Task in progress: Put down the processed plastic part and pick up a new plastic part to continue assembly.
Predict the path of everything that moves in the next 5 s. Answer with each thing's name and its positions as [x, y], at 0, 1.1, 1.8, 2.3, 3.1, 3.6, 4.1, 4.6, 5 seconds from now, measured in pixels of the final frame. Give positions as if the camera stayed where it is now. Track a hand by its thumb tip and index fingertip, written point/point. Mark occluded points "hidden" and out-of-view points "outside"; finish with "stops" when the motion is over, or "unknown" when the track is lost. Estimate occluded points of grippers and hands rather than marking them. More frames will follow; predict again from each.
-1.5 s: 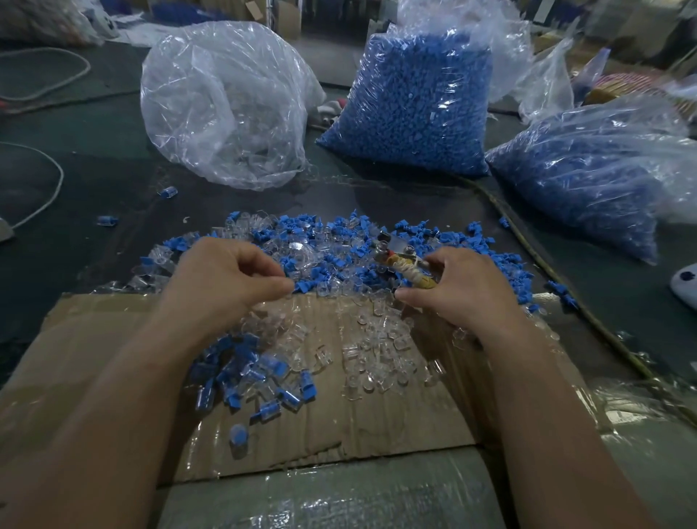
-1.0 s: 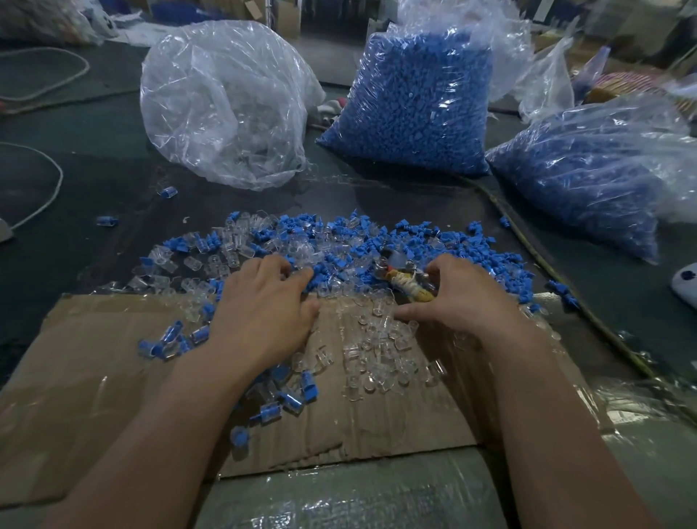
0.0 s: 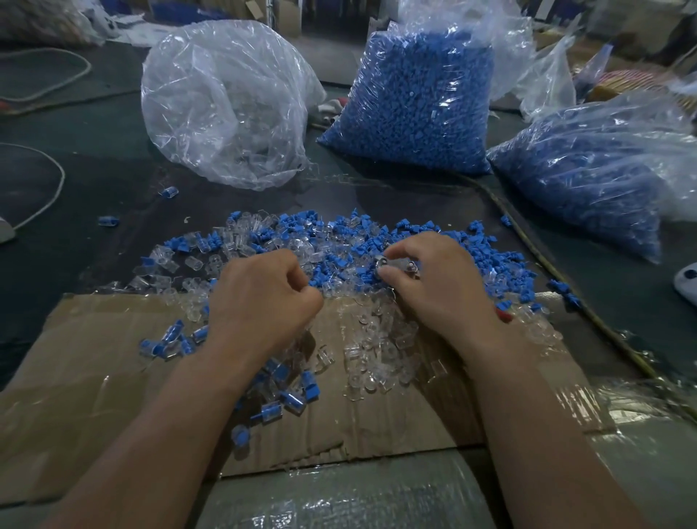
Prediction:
left hand: [305, 284]/[305, 292] [322, 294]/[323, 300] [324, 291]/[328, 297] [329, 288]/[333, 295] [316, 292]/[312, 262] [330, 289]/[327, 282] [344, 282]/[344, 247] [346, 285]/[349, 261] [342, 281]/[341, 261]
right hand: [373, 262]/[381, 248] [376, 268]/[359, 271] [355, 264]/[353, 267] [363, 274]/[356, 282] [364, 277]/[363, 280] [358, 275]/[359, 278] [338, 268]/[344, 263] [336, 274]/[341, 272] [334, 278]/[335, 252]

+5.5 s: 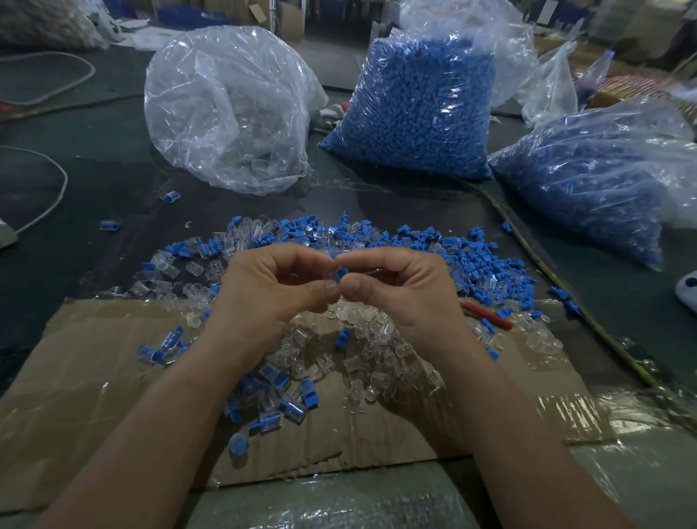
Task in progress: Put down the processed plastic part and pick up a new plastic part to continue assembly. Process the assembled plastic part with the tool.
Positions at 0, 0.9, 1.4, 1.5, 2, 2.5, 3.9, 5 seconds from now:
pliers with taped yellow and red handles: [466, 305] [466, 305] [466, 305] [466, 305] [466, 305] [466, 305] [420, 309] [370, 279]
small blue and clear plastic part: [339, 276] [335, 284] [333, 282] [333, 282] [338, 282] [338, 285] [326, 283] [309, 248]
left hand: [344, 289]/[343, 273] [337, 290]/[336, 281] [332, 291]/[328, 281] [333, 290]/[331, 280] [331, 294]/[335, 285] [335, 298]/[333, 286] [326, 286]/[321, 280] [309, 256]/[310, 251]
right hand: [342, 287]/[335, 262] [326, 302]/[324, 261] [330, 294]/[323, 268] [331, 295]/[327, 266] [332, 289]/[334, 254] [331, 292]/[331, 257] [417, 337]/[426, 298] [375, 295]/[364, 258]

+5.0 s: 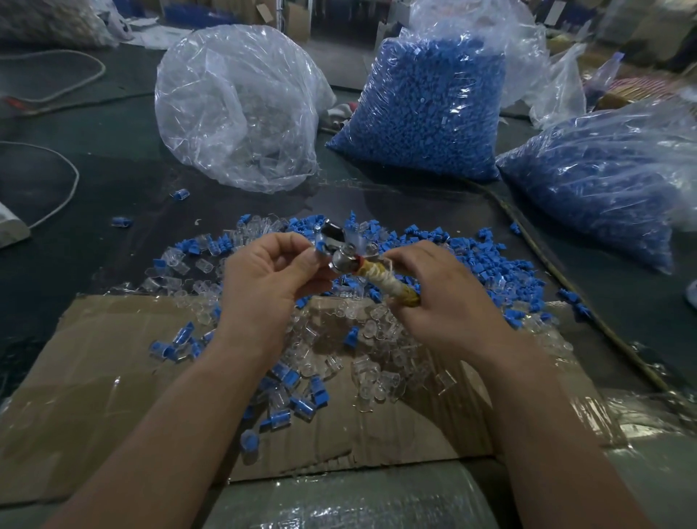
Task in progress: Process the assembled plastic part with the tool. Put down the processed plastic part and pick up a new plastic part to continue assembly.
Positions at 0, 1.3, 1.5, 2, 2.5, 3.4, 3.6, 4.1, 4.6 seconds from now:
pliers with taped yellow and red handles: [381, 278] [391, 277] [410, 271] [429, 276] [435, 286] [424, 291] [435, 294] [481, 306] [481, 306]
small blue and clear plastic part: [320, 247] [313, 256] [307, 271] [273, 348] hidden hidden hidden hidden hidden
small blue and clear plastic part: hidden hidden hidden hidden hidden hidden hidden [353, 289] [374, 274]
left hand: [320, 255]/[321, 250] [307, 260]/[307, 250] [302, 278]/[317, 270] [279, 351]/[290, 350] [302, 282]/[305, 280] [335, 290]/[337, 282] [343, 289]/[350, 284] [349, 278]/[348, 280] [352, 302]/[354, 291]
right hand: [385, 295]/[374, 257] [400, 298]/[383, 268] [407, 293]/[407, 264] [415, 299]/[437, 276] [418, 309]/[446, 270] [403, 298]/[433, 276] [375, 280]/[377, 266] [344, 295]/[339, 275] [371, 282]/[367, 271]

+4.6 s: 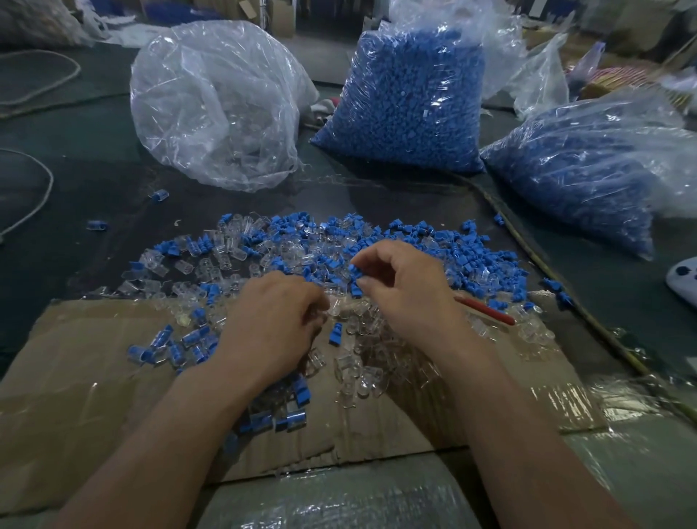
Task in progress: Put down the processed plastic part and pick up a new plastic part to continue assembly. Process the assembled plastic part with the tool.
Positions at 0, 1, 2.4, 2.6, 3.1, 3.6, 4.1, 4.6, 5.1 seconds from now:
pliers with taped yellow and red handles: [463, 300] [463, 300] [463, 300] [463, 300] [463, 300] [463, 300] [463, 300] [413, 300] [412, 303]
small blue and clear plastic part: [354, 269] [324, 273] [325, 275] [325, 274] [319, 275] [323, 287] [323, 290] [319, 281] [316, 272]
left hand: [334, 298]/[336, 287] [316, 265]/[331, 270] [319, 284]/[326, 268] [321, 284]/[325, 268] [320, 283]/[316, 277] [322, 298]/[324, 290] [321, 301]/[320, 296] [319, 289]/[314, 283] [315, 285]/[312, 281]
right hand: [351, 278]/[346, 266] [327, 280]/[316, 252] [331, 279]/[324, 251] [332, 277]/[324, 251] [316, 291]/[314, 251] [322, 289]/[312, 268] [322, 292]/[313, 269] [399, 315]/[426, 261] [405, 332]/[415, 295]

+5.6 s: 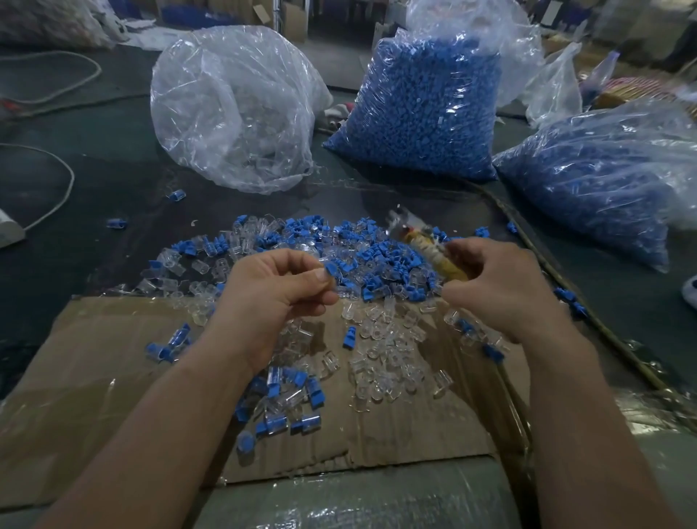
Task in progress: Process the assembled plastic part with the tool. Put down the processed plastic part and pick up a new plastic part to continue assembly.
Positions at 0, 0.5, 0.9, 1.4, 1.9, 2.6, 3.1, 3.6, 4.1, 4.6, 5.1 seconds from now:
pliers with taped yellow and red handles: [431, 253] [384, 270] [376, 280] [369, 282] [387, 282] [423, 279] [418, 289] [409, 285] [471, 301] stops
small blue and clear plastic part: [330, 268] [316, 252] [312, 246] [308, 248] [304, 253] hidden hidden hidden hidden hidden hidden
left hand: [328, 278]/[326, 273] [314, 259]/[316, 253] [313, 254]/[311, 248] [310, 252]/[310, 250] [301, 259]/[306, 245] [298, 270]/[284, 295] [333, 298]/[333, 260] [326, 308]/[343, 269] [323, 291]/[331, 273] [321, 281]/[332, 268] [331, 272]/[337, 279]
right hand: [438, 288]/[433, 244] [394, 292]/[381, 243] [384, 301]/[368, 250] [374, 305]/[357, 270] [393, 302]/[378, 256] [408, 300]/[436, 261] [396, 310]/[433, 272] [393, 281]/[414, 256] [338, 304]/[333, 284] [347, 333]/[329, 321] [340, 330]/[341, 324]

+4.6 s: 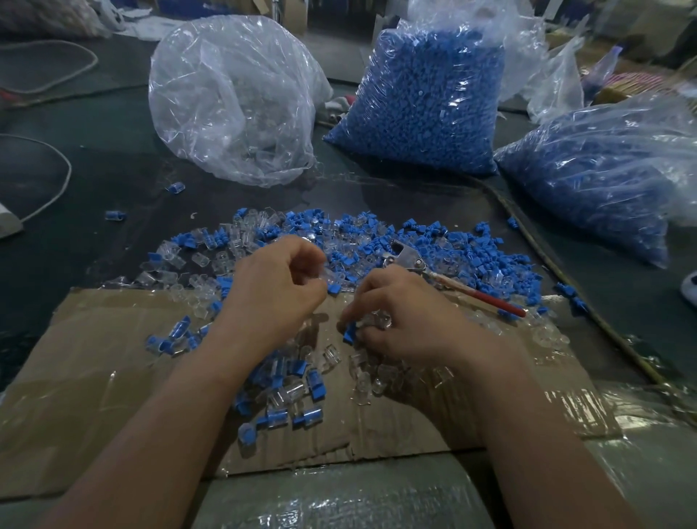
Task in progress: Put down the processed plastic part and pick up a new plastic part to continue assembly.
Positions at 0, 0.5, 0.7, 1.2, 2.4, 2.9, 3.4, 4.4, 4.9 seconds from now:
small blue plastic plug: [350, 333] [348, 327] [360, 282] [357, 265] [359, 261] [353, 272] [352, 284] stops
small clear plastic cap: hidden [335, 274] [338, 281] [347, 280] [350, 261] [345, 271] [347, 284] stops
left hand: [323, 274]/[334, 261] [333, 265]/[339, 272] [332, 277]/[346, 274] [344, 280]/[356, 268] [349, 268]/[352, 254] [349, 275]/[352, 259] [349, 291]/[355, 284] [327, 288]/[349, 284] [346, 294]/[350, 287]
right hand: [349, 326]/[330, 315] [341, 323]/[343, 318] [356, 293]/[341, 273] [356, 268]/[359, 262] [344, 280]/[352, 245] [341, 293]/[344, 257] [342, 292]/[340, 272] [345, 287]/[345, 254] [341, 290]/[338, 257]

